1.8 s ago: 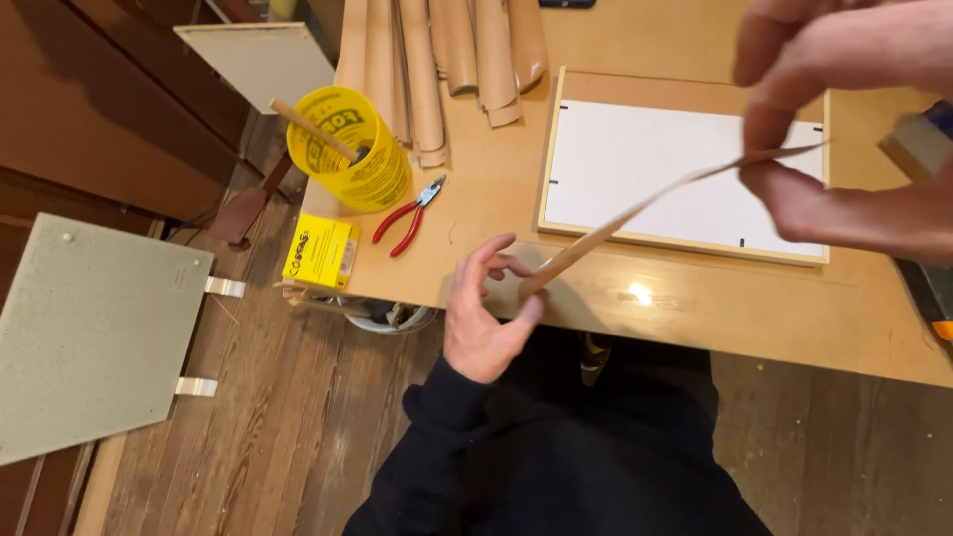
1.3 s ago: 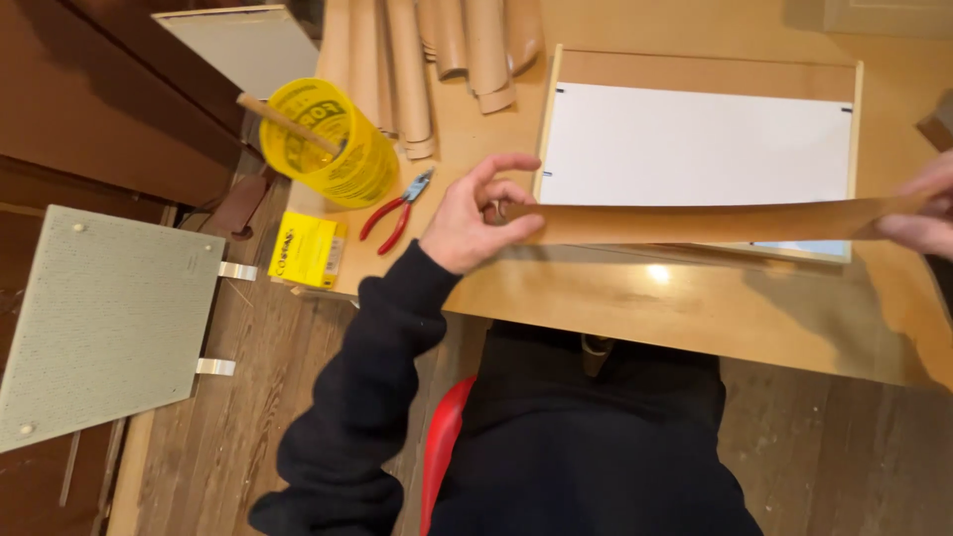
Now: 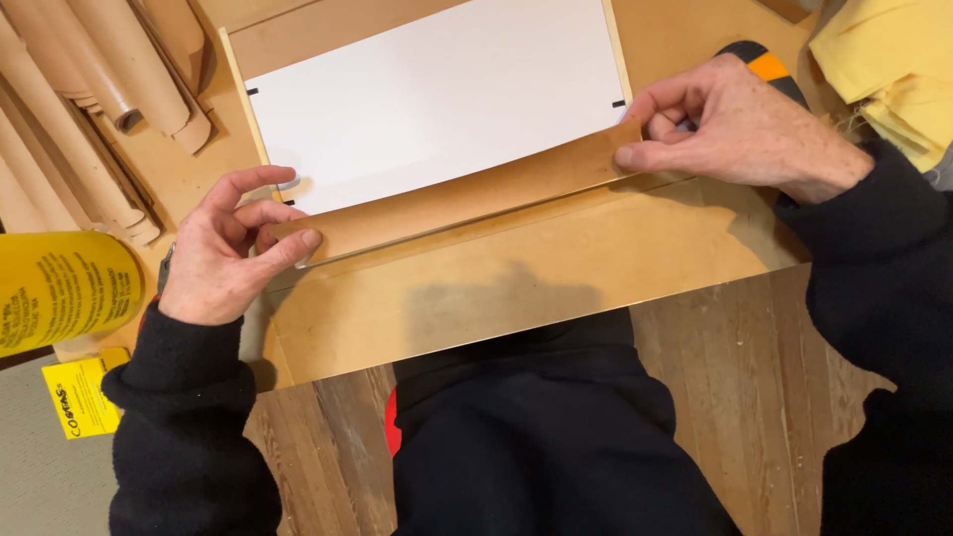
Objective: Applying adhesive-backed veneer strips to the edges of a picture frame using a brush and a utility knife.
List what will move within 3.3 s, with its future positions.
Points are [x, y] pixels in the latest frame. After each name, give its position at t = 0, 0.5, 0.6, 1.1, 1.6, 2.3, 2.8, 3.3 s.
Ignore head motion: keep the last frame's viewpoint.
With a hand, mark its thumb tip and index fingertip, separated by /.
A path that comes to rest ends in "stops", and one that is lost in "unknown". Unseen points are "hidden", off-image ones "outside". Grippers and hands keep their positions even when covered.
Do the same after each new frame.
right hand: [620, 164]/[634, 158] [622, 168]/[641, 161] [622, 170]/[641, 162] [624, 175]/[634, 161] [626, 180]/[627, 161] [665, 150]/[669, 97] [633, 176]/[659, 127] [631, 177]/[655, 131]

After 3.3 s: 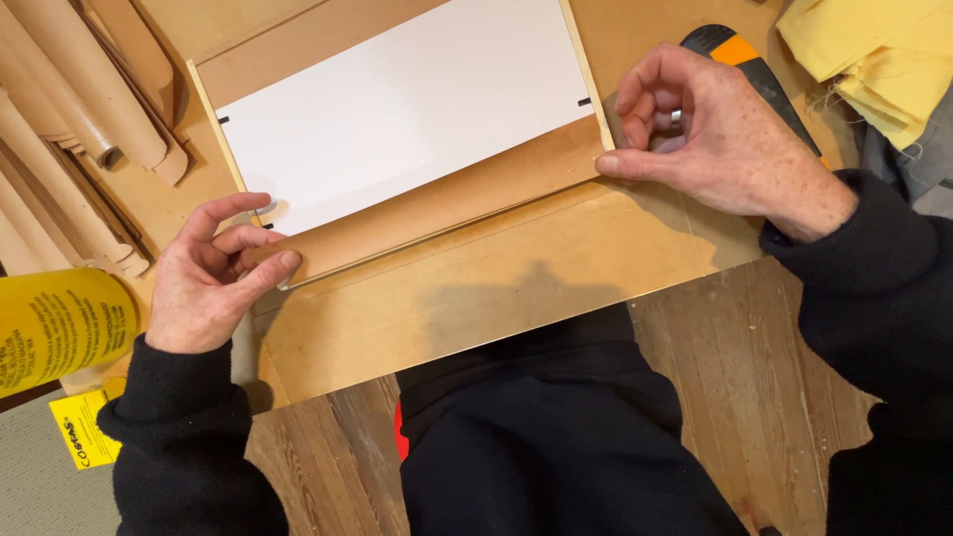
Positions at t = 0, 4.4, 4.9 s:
brown paper tape strip: [435, 204] [467, 166] [467, 166]
left hand: [289, 263]/[265, 205] [325, 254]/[228, 206] [352, 308]/[286, 266]

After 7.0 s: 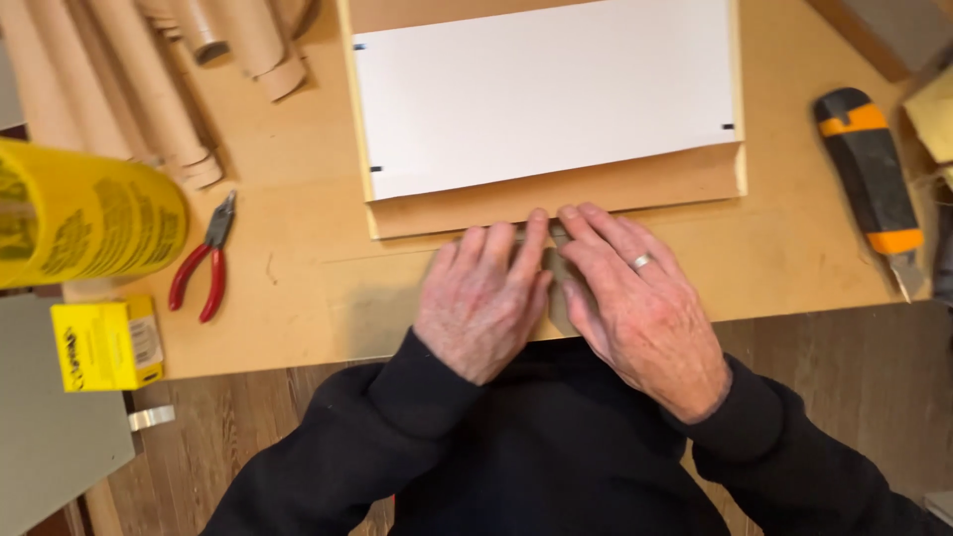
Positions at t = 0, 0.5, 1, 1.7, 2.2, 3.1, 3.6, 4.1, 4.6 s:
left hand: [547, 278]/[538, 215] [494, 323]/[474, 281] [437, 422]/[464, 351] outside outside/[552, 416] [410, 312]/[388, 284] [400, 279]/[382, 262] [407, 277]/[384, 259] [391, 285]/[366, 263]
right hand: [573, 283]/[578, 243] [744, 293]/[767, 265] [681, 394]/[661, 326] outside/[693, 478] unknown

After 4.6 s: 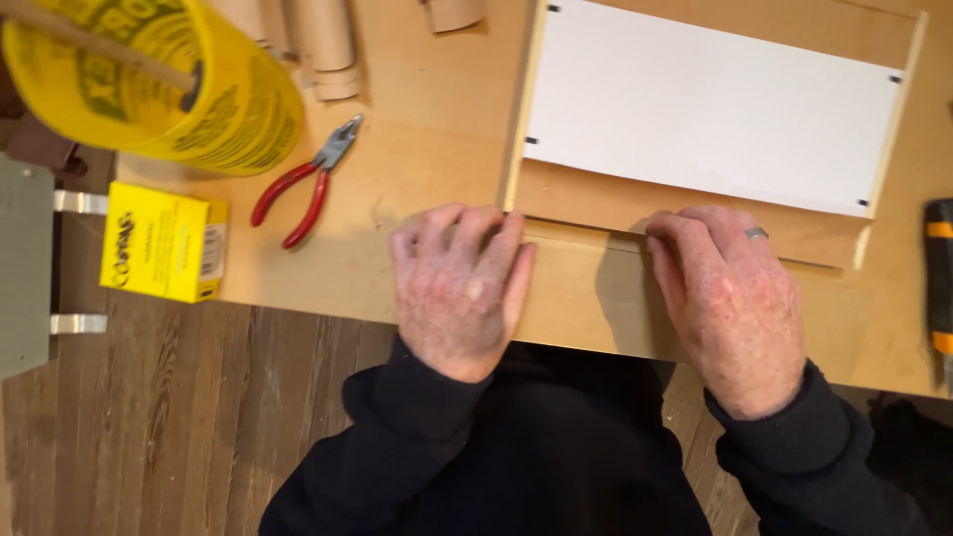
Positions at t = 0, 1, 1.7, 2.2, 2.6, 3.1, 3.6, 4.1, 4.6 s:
left hand: [527, 249]/[513, 218] [492, 232]/[487, 210] [496, 234]/[522, 212] [512, 226]/[534, 209] [516, 231]/[532, 216] [510, 231]/[523, 218] [500, 231]/[510, 213] [508, 231]/[499, 207] [497, 231]/[505, 220]
right hand: [652, 244]/[659, 227] [529, 229]/[536, 212] [635, 243]/[644, 229] [828, 281]/[838, 262] [841, 294]/[855, 271] [812, 287]/[828, 270] [682, 268]/[694, 251] [529, 241]/[532, 224] [577, 241]/[584, 228]

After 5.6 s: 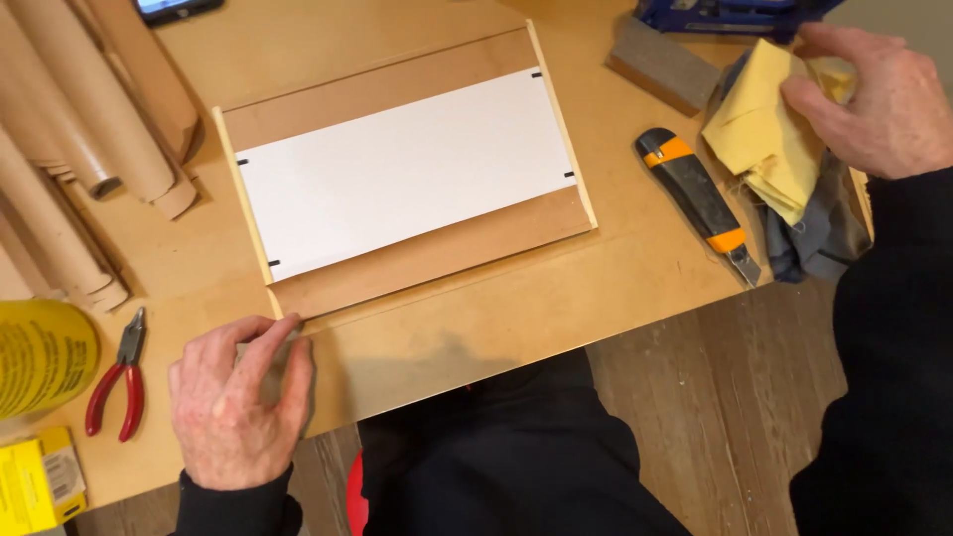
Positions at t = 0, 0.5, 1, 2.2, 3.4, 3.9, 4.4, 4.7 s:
yellow cloth: [768, 131] [860, 144] [623, 386] [268, 339] [252, 327] [220, 306] [214, 271] [187, 304]
left hand: [298, 343]/[289, 321] [368, 361]/[353, 325] [670, 417]/[658, 356] [410, 385]/[355, 341] [377, 364]/[317, 329] [353, 367]/[297, 337] [345, 364]/[297, 340] [341, 363]/[297, 341]
right hand: [814, 79]/[822, 37] [911, 64]/[891, 59] [651, 353]/[653, 335] [397, 318]/[364, 302] [387, 305]/[352, 290] [347, 299]/[306, 300] [337, 290]/[303, 296] [324, 275]/[282, 267]

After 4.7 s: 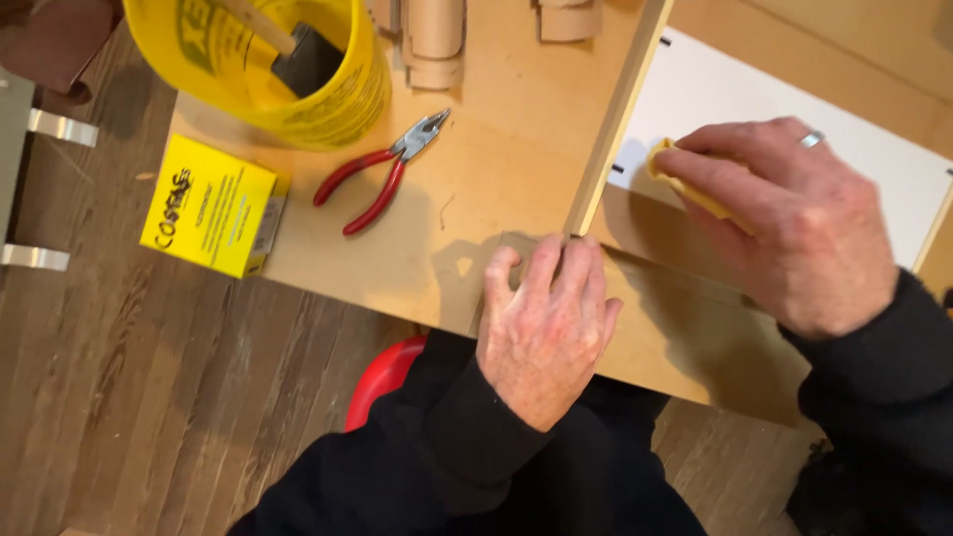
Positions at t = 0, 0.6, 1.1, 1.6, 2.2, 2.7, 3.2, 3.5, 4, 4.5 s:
yellow cloth: [682, 176] [757, 260] [897, 325] [884, 338] [913, 387] [760, 337] [650, 256] [610, 221] [648, 182] [632, 160]
left hand: [611, 302]/[583, 248] [614, 305]/[601, 253] [629, 309]/[627, 264] [630, 310]/[618, 262] [627, 304]/[615, 259] [627, 308]/[592, 254] [613, 302]/[587, 246] [608, 298]/[586, 241] [599, 294]/[583, 244] [597, 296]/[581, 241]
right hand: [671, 207]/[649, 168] [796, 321]/[781, 249] [925, 397]/[924, 316] [891, 393]/[895, 330] [918, 393]/[911, 346] [768, 324]/[756, 289] [676, 282]/[623, 228] [663, 243]/[613, 213] [682, 205]/[634, 163] [682, 192]/[630, 162]

